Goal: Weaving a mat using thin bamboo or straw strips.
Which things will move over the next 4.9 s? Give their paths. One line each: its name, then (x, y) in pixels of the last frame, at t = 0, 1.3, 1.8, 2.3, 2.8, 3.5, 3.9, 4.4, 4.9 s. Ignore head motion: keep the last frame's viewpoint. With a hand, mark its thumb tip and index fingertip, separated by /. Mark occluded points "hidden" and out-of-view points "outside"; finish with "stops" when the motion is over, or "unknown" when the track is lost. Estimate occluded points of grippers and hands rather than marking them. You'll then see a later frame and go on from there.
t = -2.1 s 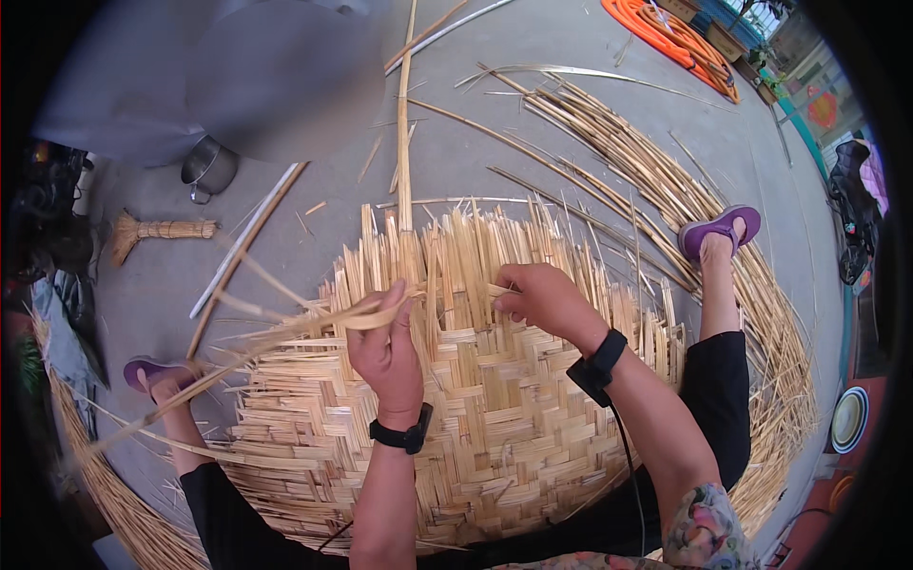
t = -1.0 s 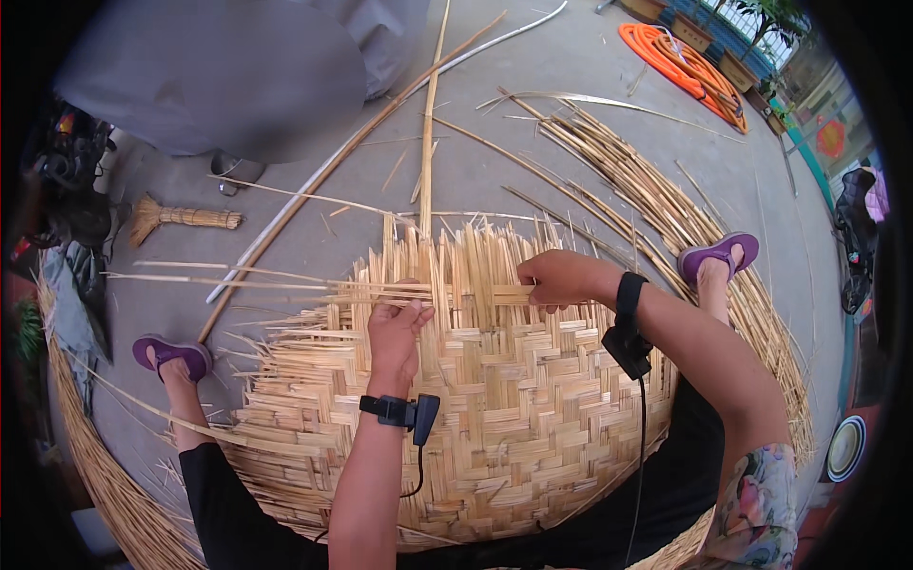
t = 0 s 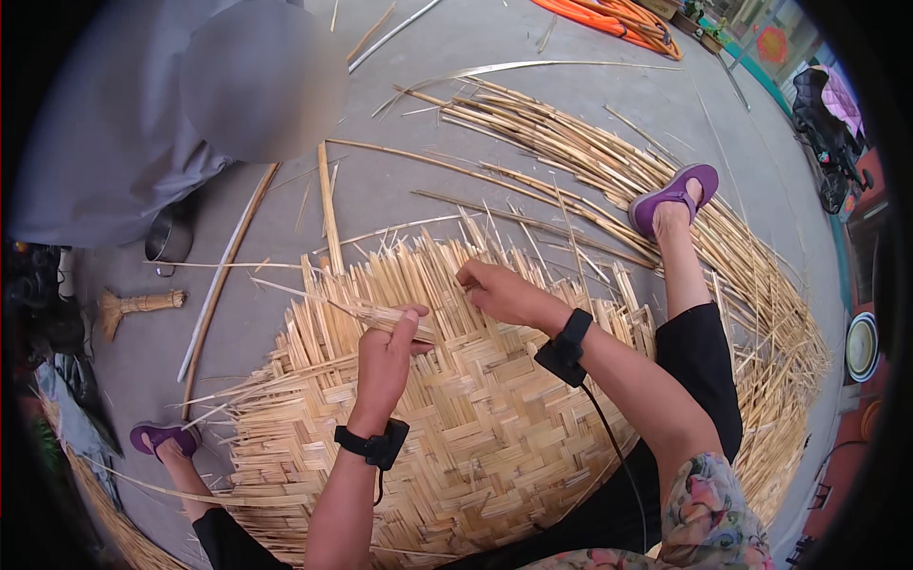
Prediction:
bunch of thin pale reed strips: (399, 325) (420, 328) (419, 329) (419, 329) hidden hidden hidden (291, 381) (294, 420)
left hand: (406, 311)/(425, 317) (414, 289)/(404, 286) (414, 334)/(384, 295) (454, 365)/(435, 323) (501, 325)/(510, 306) (504, 312)/(496, 315) (448, 334)/(445, 317) (294, 395)/(281, 378) (295, 309)/(304, 305)
right hand: (464, 291)/(462, 282) (493, 331)/(483, 311) (503, 302)/(510, 296) (500, 310)/(494, 302) (535, 312)/(549, 309) (514, 296)/(505, 279) (511, 282)/(518, 269) (380, 366)/(371, 349) (367, 377)/(362, 368)

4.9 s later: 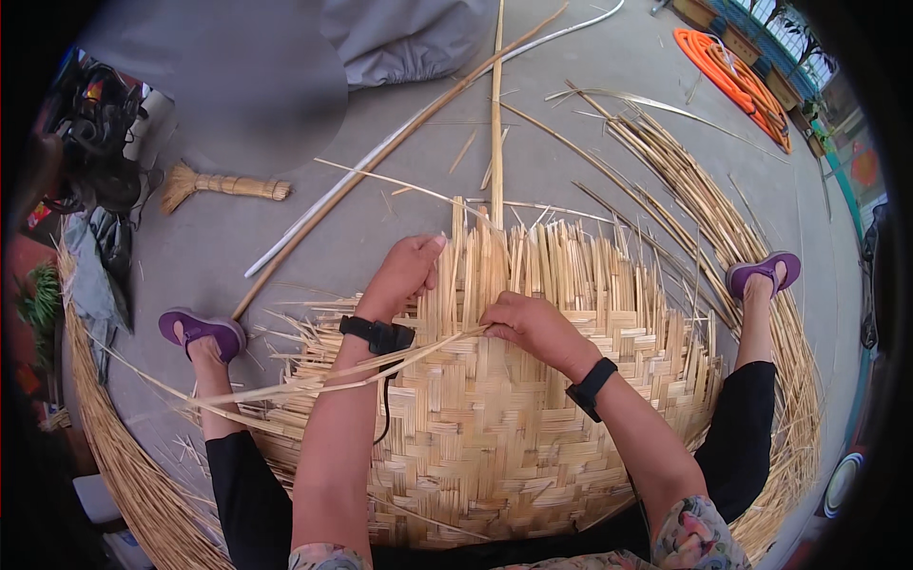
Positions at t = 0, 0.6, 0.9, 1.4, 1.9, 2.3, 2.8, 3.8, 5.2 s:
bunch of thin pale reed strips: (414, 356) (458, 251) (429, 271) (404, 278) (412, 283) (418, 277) (422, 279) (417, 290) hidden
left hand: (440, 245)/(444, 246) (469, 289)/(466, 269) (464, 300)/(463, 267) (424, 289)/(407, 282) (438, 294)/(440, 273) (444, 279)/(449, 274) (443, 278)/(442, 271) (442, 285)/(441, 277) (494, 282)/(482, 270)
right hand: (491, 336)/(489, 326) (496, 319)/(502, 314) (486, 311)/(482, 302) (488, 302)/(491, 294) (488, 299)/(493, 289) (491, 288)/(493, 279) (496, 303)/(495, 293) (487, 300)/(488, 283) unknown

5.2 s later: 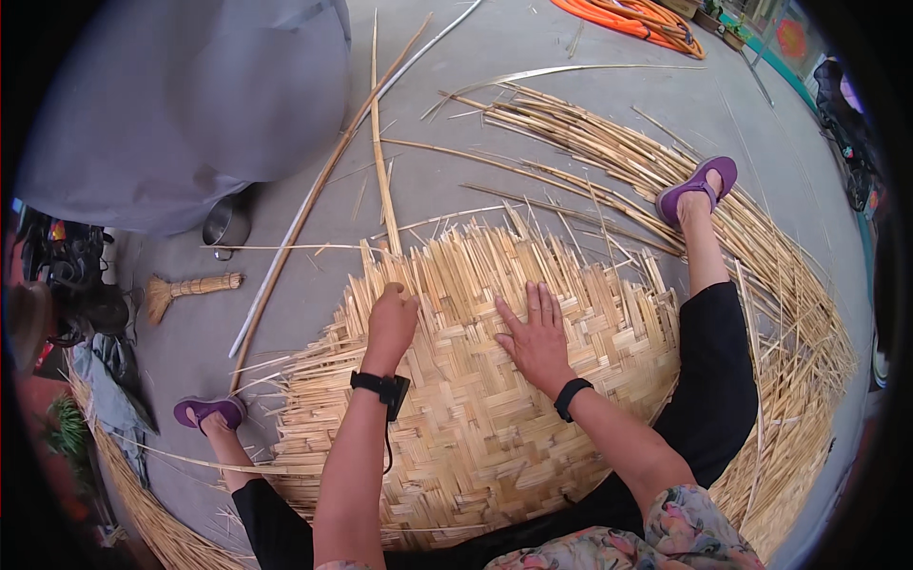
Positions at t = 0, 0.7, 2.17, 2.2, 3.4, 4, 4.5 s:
single long thin reed strip: (285, 247) (402, 198) (403, 181) stops
black hooked knife: hidden hidden hidden hidden (473, 525) (495, 515) (513, 503)
left hand: (415, 300)/(404, 292) (431, 232)/(429, 217) (460, 359)/(424, 330) (460, 359)/(423, 330) (410, 292)/(400, 296) (385, 351)/(388, 347) (446, 421)/(445, 410)

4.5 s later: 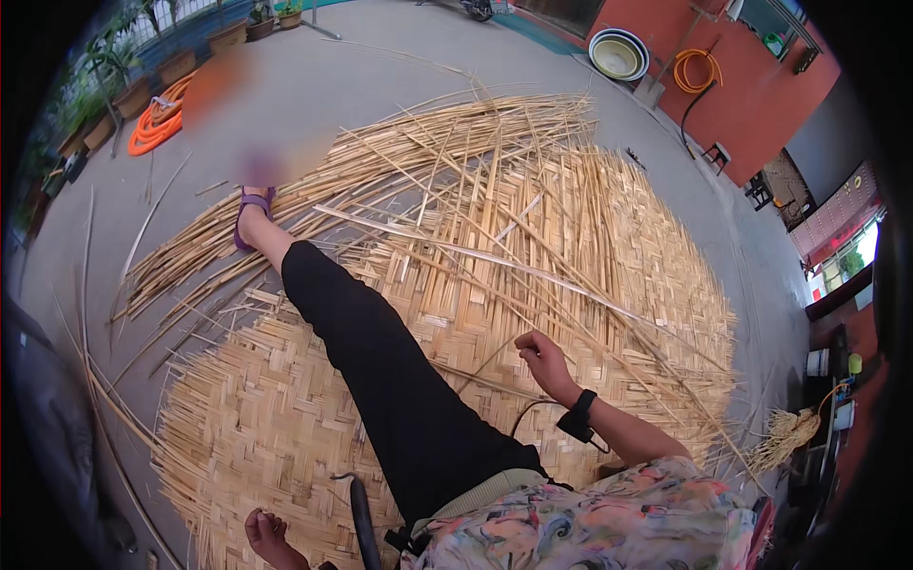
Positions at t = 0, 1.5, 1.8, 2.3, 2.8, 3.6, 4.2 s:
bunch of flat golden reed strips: hidden (319, 474) (295, 475) (256, 488) (281, 442) (224, 420) (193, 405)
left hand: (261, 517)/(258, 510) (286, 507)/(279, 500) (260, 541)/(251, 532) (231, 530)/(219, 520) (160, 434)/(165, 433) (197, 447)/(189, 448) (188, 447)/(179, 441)
right hand: (519, 350)/(517, 343) (366, 385)/(348, 382) (342, 352)/(336, 345) (288, 487)/(258, 472) (297, 424)/(284, 426) (239, 399)/(228, 407) (190, 413)/(188, 408)

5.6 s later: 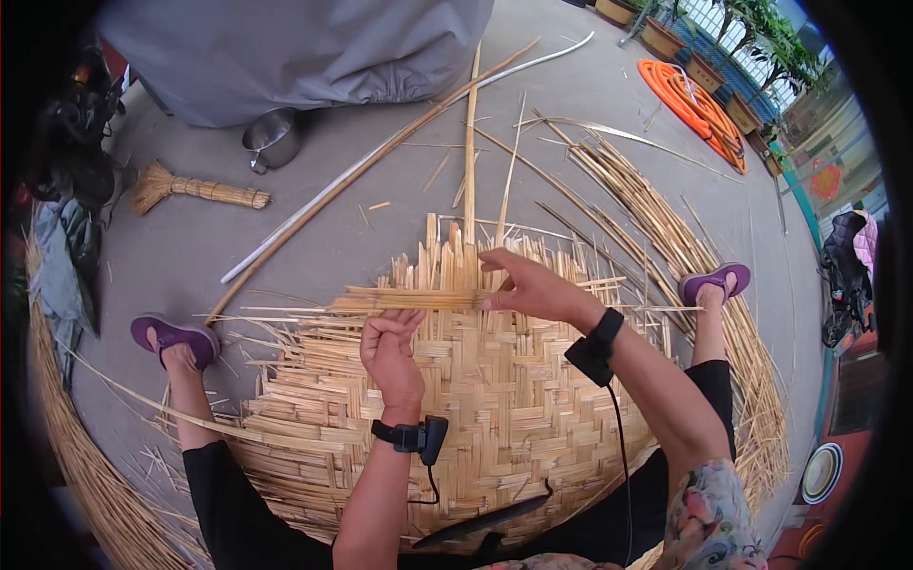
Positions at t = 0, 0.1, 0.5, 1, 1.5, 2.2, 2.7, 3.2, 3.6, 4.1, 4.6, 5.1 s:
bunch of flat golden reed strips: (464, 299) (471, 302) (470, 310) (470, 311) (481, 308) (479, 286) (493, 296) (509, 306) (533, 305) (571, 306) (594, 308) (574, 318)
left hand: (394, 320)/(399, 321) (400, 305)/(405, 307) (437, 280)/(427, 284) (432, 283)/(428, 281) (457, 281)/(451, 274) (447, 302)/(446, 283) (407, 288)/(404, 270) (389, 302)/(387, 294) (361, 327)/(343, 309) (537, 320)/(539, 308) (549, 324)/(546, 310) (551, 321)/(549, 314)
right hand: (486, 309)/(484, 259) (474, 320)/(472, 290) (473, 319)/(472, 307) (477, 319)/(476, 307) (486, 317)/(483, 307) (473, 293)/(474, 293) (510, 304)/(513, 273) (538, 306)/(546, 305) (563, 349)/(564, 340) (550, 436)/(547, 429) (672, 302)/(656, 301) (647, 368)/(636, 358)

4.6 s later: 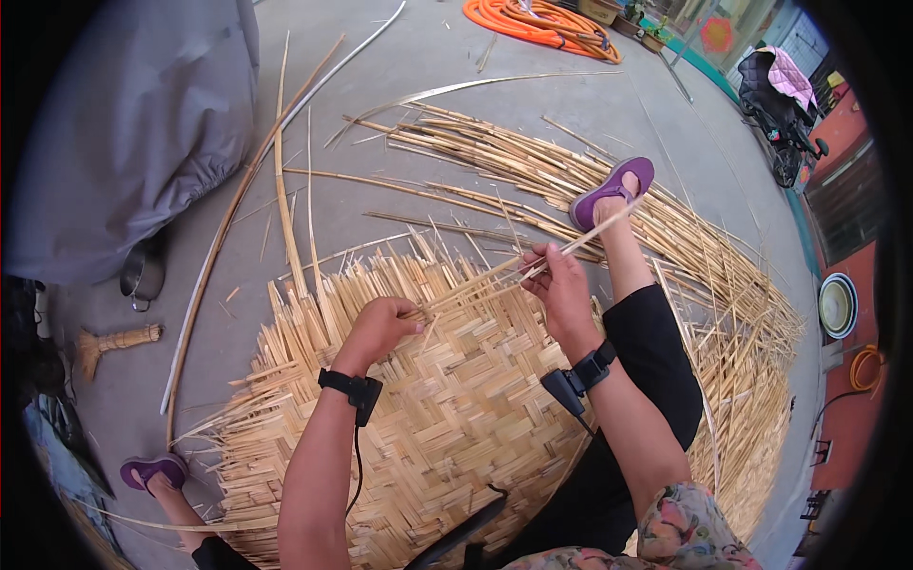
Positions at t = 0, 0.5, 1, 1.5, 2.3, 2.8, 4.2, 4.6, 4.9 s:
bunch of flat golden reed strips: (459, 295) (435, 319) (432, 308) (440, 310) (433, 297) (399, 306) (388, 286) (366, 329) (366, 329)
left hand: (421, 331)/(417, 317) (421, 329)/(419, 321) (422, 328)/(420, 318) (428, 328)/(426, 313) (433, 312)/(432, 307) (408, 326)/(407, 318) (415, 297)/(417, 288) (346, 349)/(322, 318) (400, 378)/(349, 344)
right hand: (548, 247)/(531, 253) (541, 338)/(522, 333) (450, 353)/(434, 344) (546, 336)/(534, 329) (588, 402)/(582, 380) (438, 330)/(429, 321) (419, 330)/(418, 316) (469, 290)/(455, 268) (489, 326)/(478, 310)

